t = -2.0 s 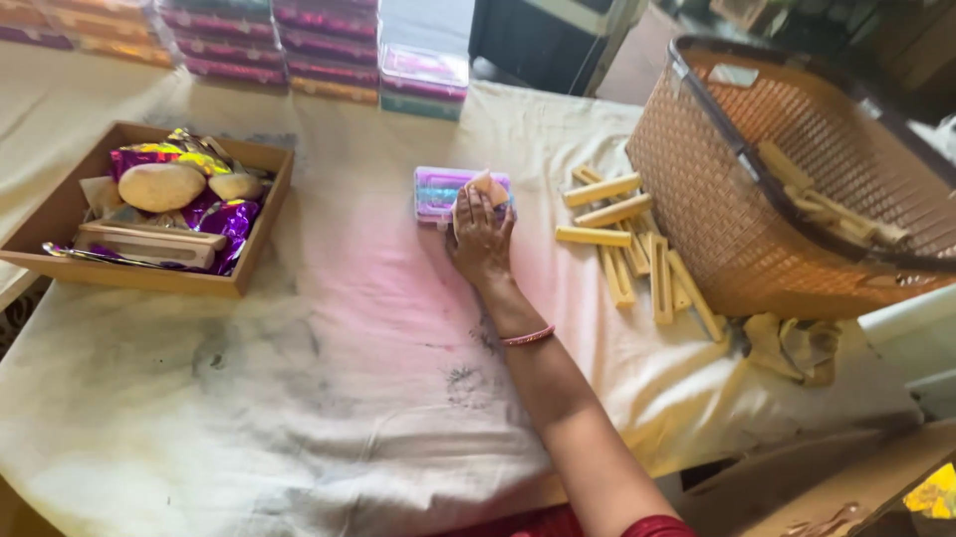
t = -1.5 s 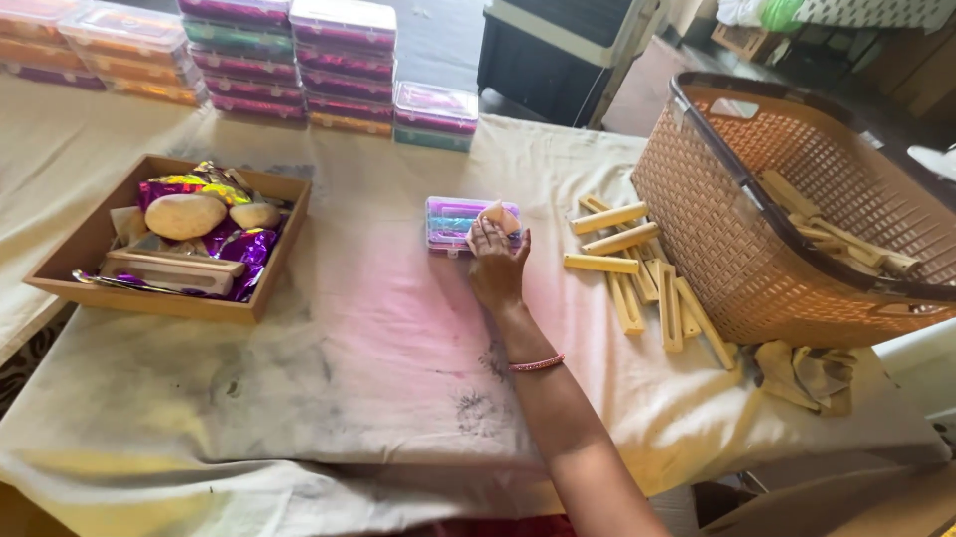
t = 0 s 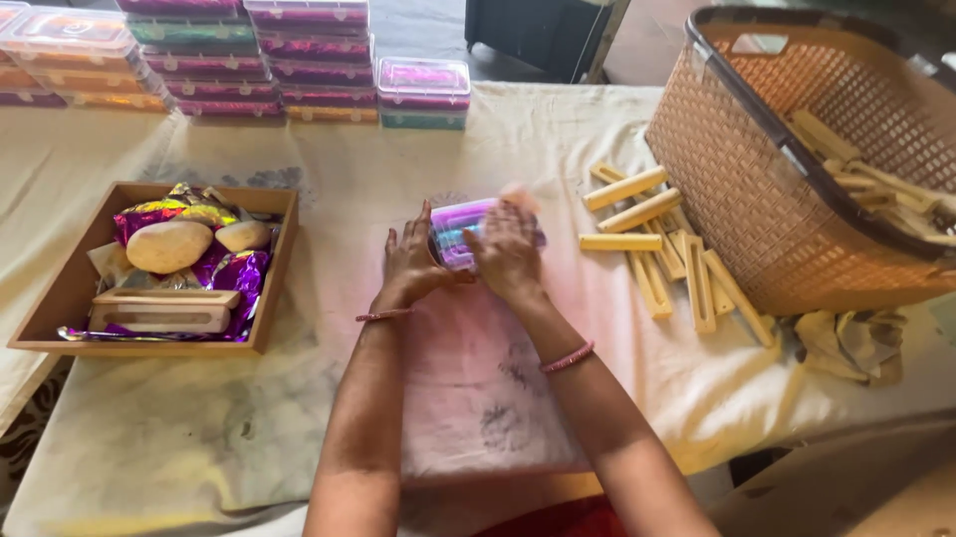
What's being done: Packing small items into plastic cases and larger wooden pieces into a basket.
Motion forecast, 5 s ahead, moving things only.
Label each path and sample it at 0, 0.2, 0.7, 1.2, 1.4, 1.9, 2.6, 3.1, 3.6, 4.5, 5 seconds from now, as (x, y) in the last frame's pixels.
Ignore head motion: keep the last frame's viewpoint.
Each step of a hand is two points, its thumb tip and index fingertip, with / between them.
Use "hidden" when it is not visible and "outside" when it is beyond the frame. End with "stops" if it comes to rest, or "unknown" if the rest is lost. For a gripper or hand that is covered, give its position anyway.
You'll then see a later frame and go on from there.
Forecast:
clear plastic case with purple and blue contents: (478, 234) (491, 235) (472, 234) (479, 235) (477, 236) (489, 233) (479, 239) (489, 237) (485, 238) (495, 234) (502, 235)
pink cloth: (515, 204) (454, 204) (523, 206) (473, 216) (521, 210) (451, 198) (510, 202) (468, 222) (533, 212) (491, 204) (469, 200)
left hand: (470, 280)/(421, 197) (462, 269)/(410, 195) (460, 271)/(407, 199) (451, 271)/(425, 207) (458, 274)/(443, 219) (448, 268)/(409, 201) (460, 273)/(441, 218) (456, 273)/(437, 218) (465, 272)/(442, 217) (466, 263)/(445, 220) (451, 260)/(445, 239)
right hand: (470, 229)/(495, 206) (424, 236)/(437, 203) (457, 216)/(497, 189) (457, 267)/(454, 228) (490, 248)/(494, 216) (419, 247)/(432, 205) (468, 223)/(488, 194) (450, 271)/(456, 224) (522, 236)/(520, 212) (496, 220)/(535, 192) (433, 239)/(451, 202)

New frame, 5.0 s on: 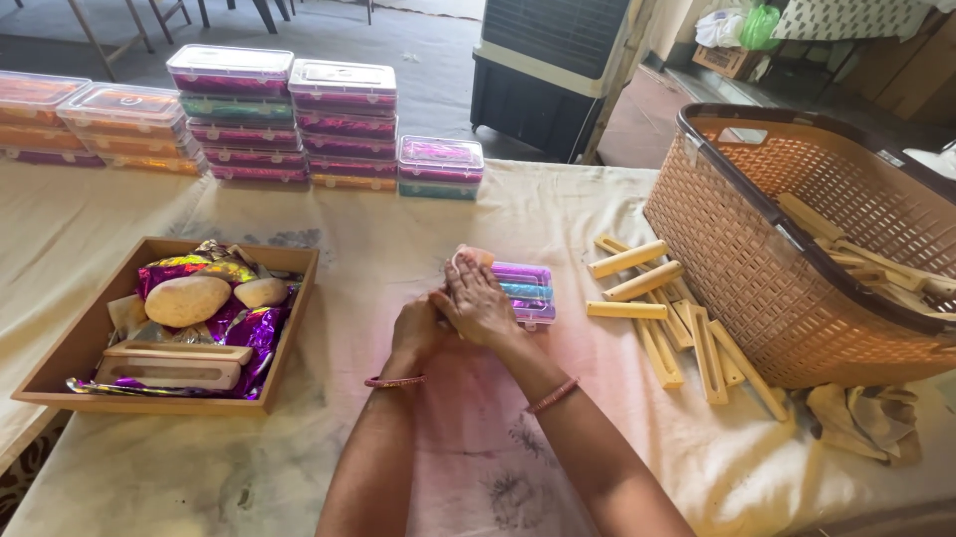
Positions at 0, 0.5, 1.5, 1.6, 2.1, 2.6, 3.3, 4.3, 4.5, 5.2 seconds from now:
pink cloth: (472, 260) (547, 263) (496, 273) (497, 274) (499, 274) (508, 281) (507, 276) (529, 265) (481, 252) (538, 260)
left hand: (452, 318)/(447, 296) (472, 321)/(451, 277) (276, 473)/(260, 437) (221, 515)/(184, 491) (89, 533)/outside (85, 534)/outside (89, 522)/(42, 526) (480, 333)/(442, 253) (482, 332)/(440, 258) (486, 338)/(431, 257)
right hand: (436, 298)/(454, 261) (503, 293)/(520, 262) (454, 313)/(472, 278) (455, 313)/(473, 278) (458, 314)/(476, 280) (459, 317)/(480, 284) (458, 311)/(480, 280) (506, 274)/(510, 271) (450, 259)/(462, 250) (475, 247)/(508, 227)

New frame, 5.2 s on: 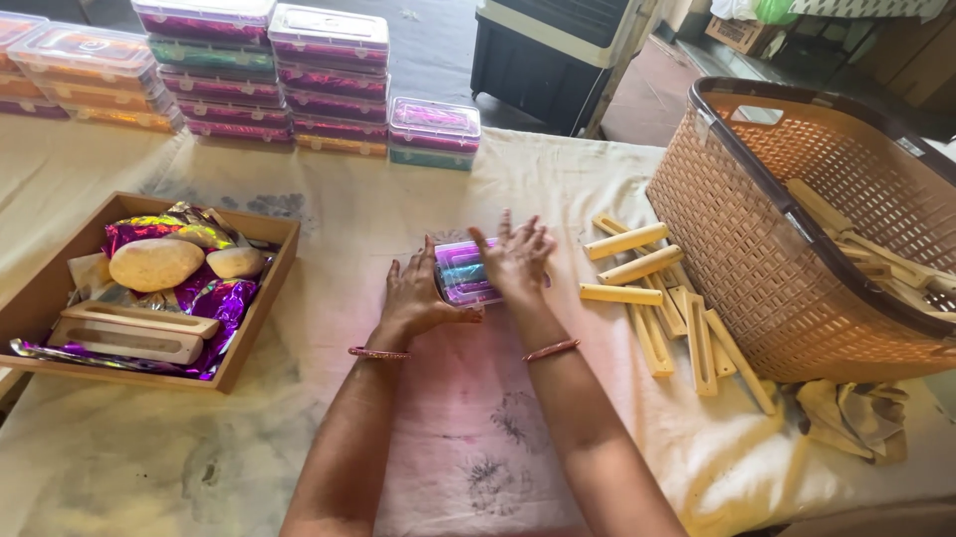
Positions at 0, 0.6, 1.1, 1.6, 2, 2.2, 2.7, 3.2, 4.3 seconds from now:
clear plastic case with purple and blue contents: (484, 270) (478, 272) (483, 269) (484, 277) (492, 275) (495, 274) (492, 277) (503, 277) (493, 271)
pink cloth: (538, 245) (502, 242) (545, 269) (508, 240) (517, 241) (484, 234) (555, 261) (478, 273) (507, 257)
left hand: (479, 324)/(424, 236) (471, 319)/(422, 236) (471, 318)/(418, 237) (475, 324)/(424, 241) (478, 324)/(426, 242) (479, 324)/(428, 241) (480, 322)/(428, 241) (470, 305)/(432, 240) (481, 319)/(433, 240)
right hand: (472, 227)/(508, 207) (474, 272)/(482, 246) (552, 240)/(549, 229) (468, 261)/(489, 228) (454, 238)/(491, 214) (449, 263)/(469, 225) (529, 269)/(536, 251) (468, 303)/(460, 275) (499, 293)/(492, 269)

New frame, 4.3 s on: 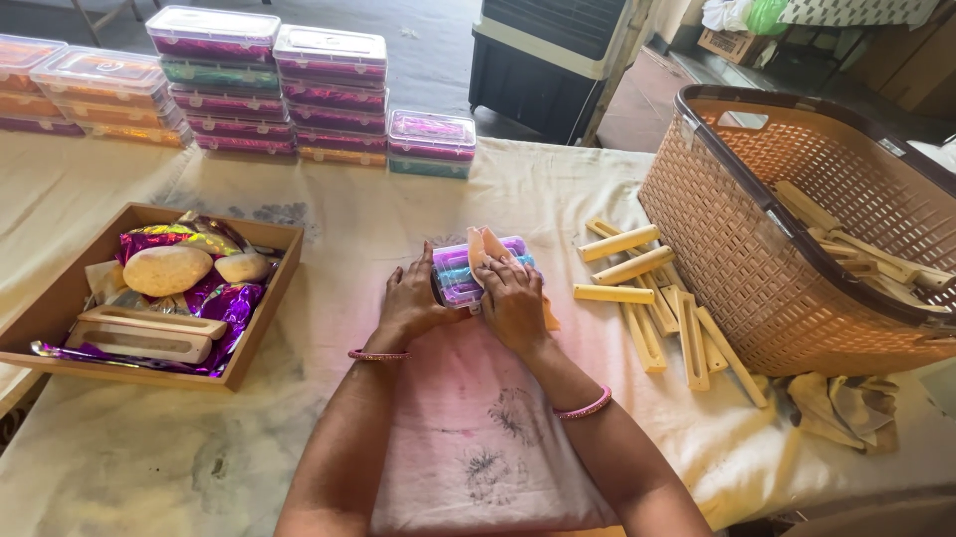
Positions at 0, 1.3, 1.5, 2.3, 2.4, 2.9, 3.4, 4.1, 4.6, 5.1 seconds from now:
pink cloth: (493, 257) (511, 234) (502, 241) (488, 236) (457, 243) (501, 239) (434, 257) (493, 237) (425, 239) (506, 332)
left hand: (470, 317)/(422, 243) (473, 318)/(419, 234) (473, 318)/(416, 235) (464, 311)/(403, 226) (458, 304)/(403, 228) (464, 315)/(421, 232) (453, 312)/(441, 269) (462, 319)/(415, 234) (455, 309)/(403, 231) (468, 308)/(435, 242)
right hand: (486, 291)/(479, 268) (490, 243)/(500, 218) (470, 250)/(485, 226) (460, 265)/(482, 229) (444, 281)/(458, 241) (502, 248)/(505, 245) (438, 300)/(445, 260) (472, 253)/(491, 228) (428, 279)/(423, 252) (523, 344)/(520, 332)

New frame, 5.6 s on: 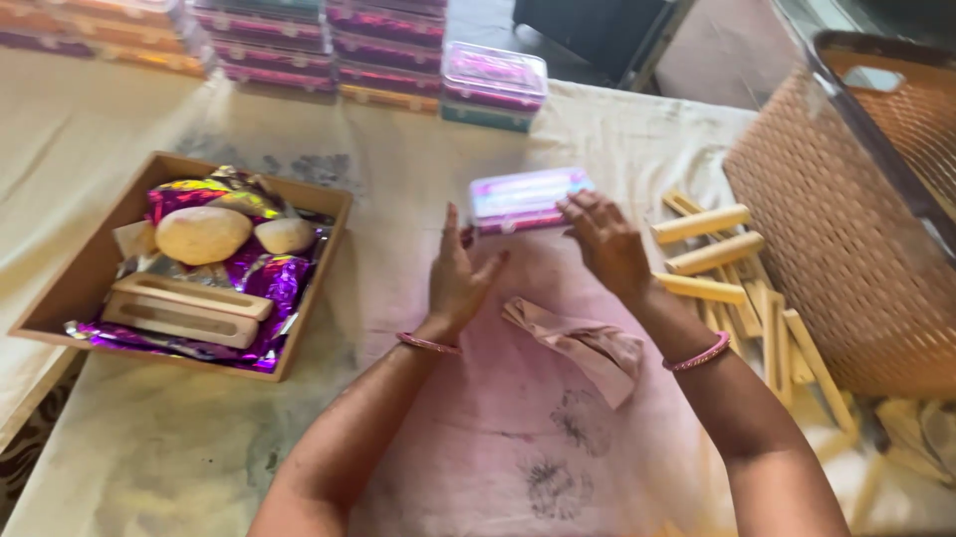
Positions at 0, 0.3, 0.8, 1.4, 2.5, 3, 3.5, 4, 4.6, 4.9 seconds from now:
clear plastic case with purple and blue contents: (530, 201) (535, 76) (501, 62) (562, 80) (589, 112) stops
stained beige rag: (911, 440) (911, 440) (911, 440) (911, 440) (911, 440) (911, 440) (911, 440) (931, 432) (859, 398) (748, 365)
left hand: (508, 252)/(450, 203) (511, 274)/(462, 211) (513, 284)/(481, 225) (509, 283)/(487, 235) (509, 284)/(498, 253) (506, 284)/(497, 256) (504, 286)/(497, 259) (556, 286)/(536, 244) (789, 417)/(799, 318) (755, 341)/(766, 289)
right hand: (567, 228)/(563, 199) (556, 118)/(557, 83) (536, 103)/(521, 75) (591, 102)/(596, 85) (586, 151)/(597, 122) (692, 129)/(729, 76) (862, 240)/(926, 160) (946, 397)/outside (899, 430)/(895, 411) outside

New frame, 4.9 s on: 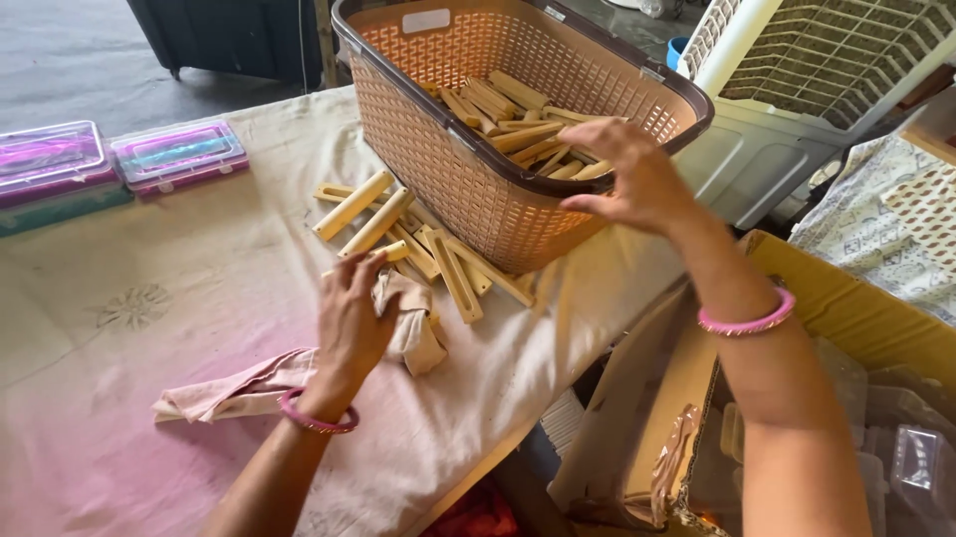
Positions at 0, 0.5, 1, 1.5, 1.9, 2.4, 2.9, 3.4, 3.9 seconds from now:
stained beige rag: (409, 318) (401, 288) stops
brown plastic basket: (515, 127) (520, 123) (558, 154) (557, 138) (573, 144) (575, 123) stops
left hand: (407, 295)/(387, 249) (521, 278)/(467, 236) (482, 272)/(448, 239) (518, 249)/(477, 206) (578, 218)/(593, 181) (565, 256)/(546, 230) (566, 260)/(555, 235) (570, 268)/(555, 235) (576, 269)/(564, 236)
right hand: (565, 211)/(561, 146) (573, 205)/(594, 176) (651, 243)/(682, 207) (648, 231)/(658, 198) (568, 169)/(566, 138) (494, 194)/(493, 156) (500, 192)/(499, 162) (519, 208)/(508, 187) (523, 198)/(519, 181)

